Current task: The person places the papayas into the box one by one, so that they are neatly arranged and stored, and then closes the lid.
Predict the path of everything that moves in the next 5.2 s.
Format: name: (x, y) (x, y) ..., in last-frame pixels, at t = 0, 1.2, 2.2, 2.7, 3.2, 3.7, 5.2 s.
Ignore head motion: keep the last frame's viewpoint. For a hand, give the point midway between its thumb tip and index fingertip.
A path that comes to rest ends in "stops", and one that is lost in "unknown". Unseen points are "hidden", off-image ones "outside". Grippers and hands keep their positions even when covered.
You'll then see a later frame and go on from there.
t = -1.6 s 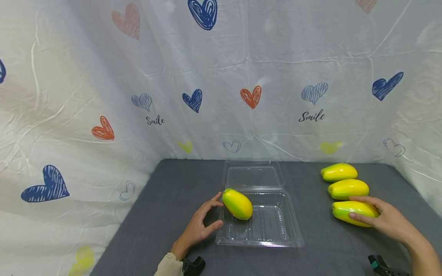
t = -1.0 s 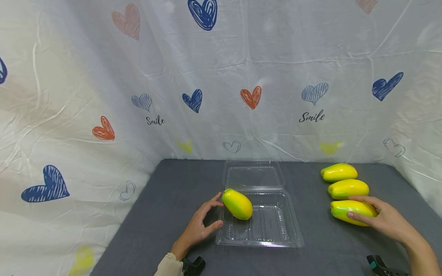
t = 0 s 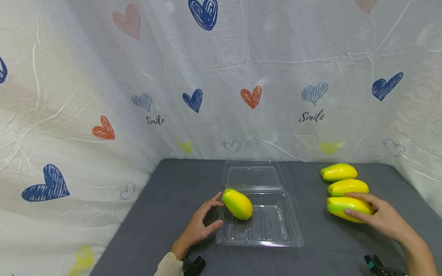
yellow-green papaya: (350, 209) (347, 208) (343, 208) (341, 207) (339, 207) (335, 205) (325, 202)
right hand: (346, 202) (343, 201) (339, 201) (337, 201) (336, 200) (331, 199) (322, 196)

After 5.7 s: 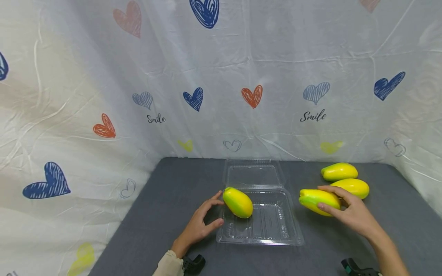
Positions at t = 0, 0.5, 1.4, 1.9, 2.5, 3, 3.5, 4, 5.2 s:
yellow-green papaya: (320, 202) (316, 203) (313, 202) (310, 203) (306, 204) (301, 204) (293, 205) (283, 208) (257, 217)
right hand: (318, 196) (313, 196) (311, 196) (308, 197) (303, 198) (299, 198) (291, 200) (281, 204) (253, 213)

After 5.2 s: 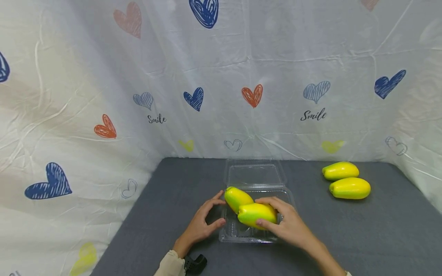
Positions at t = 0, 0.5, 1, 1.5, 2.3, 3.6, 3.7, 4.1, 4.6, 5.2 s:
yellow-green papaya: (258, 216) (245, 221) (241, 223) stops
right hand: (254, 212) (241, 218) (236, 221) (237, 223) (250, 212) (294, 193) (297, 192) (310, 189) (324, 185) (332, 185)

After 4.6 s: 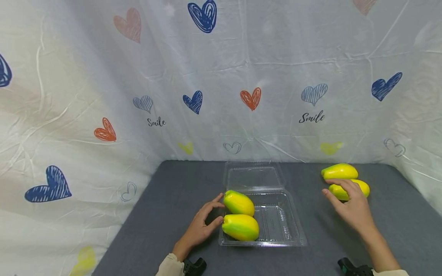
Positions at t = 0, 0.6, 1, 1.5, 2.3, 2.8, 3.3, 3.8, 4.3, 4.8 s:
right hand: (323, 187) (331, 187) (338, 186) (346, 184) (348, 182) (348, 184) (347, 185) (350, 186) (350, 188) (346, 190)

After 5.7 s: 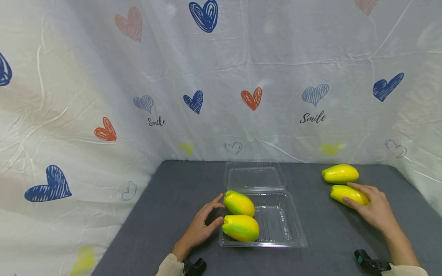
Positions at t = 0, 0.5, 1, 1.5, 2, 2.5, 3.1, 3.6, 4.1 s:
yellow-green papaya: (350, 196) (349, 195) (346, 195) (342, 194) (339, 192) (336, 191) (331, 190) (325, 189) (322, 188)
right hand: (345, 192) (345, 190) (342, 190) (339, 189) (336, 188) (334, 186) (330, 185) (324, 185) (321, 184)

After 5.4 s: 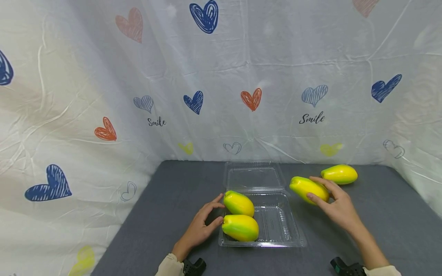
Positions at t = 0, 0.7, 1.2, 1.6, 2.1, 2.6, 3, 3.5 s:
yellow-green papaya: (309, 190) (303, 191) (293, 195) (288, 196) (282, 197) (273, 199) (271, 202) (271, 204)
right hand: (308, 187) (302, 188) (292, 192) (288, 193) (281, 194) (272, 197) (268, 199) (267, 201)

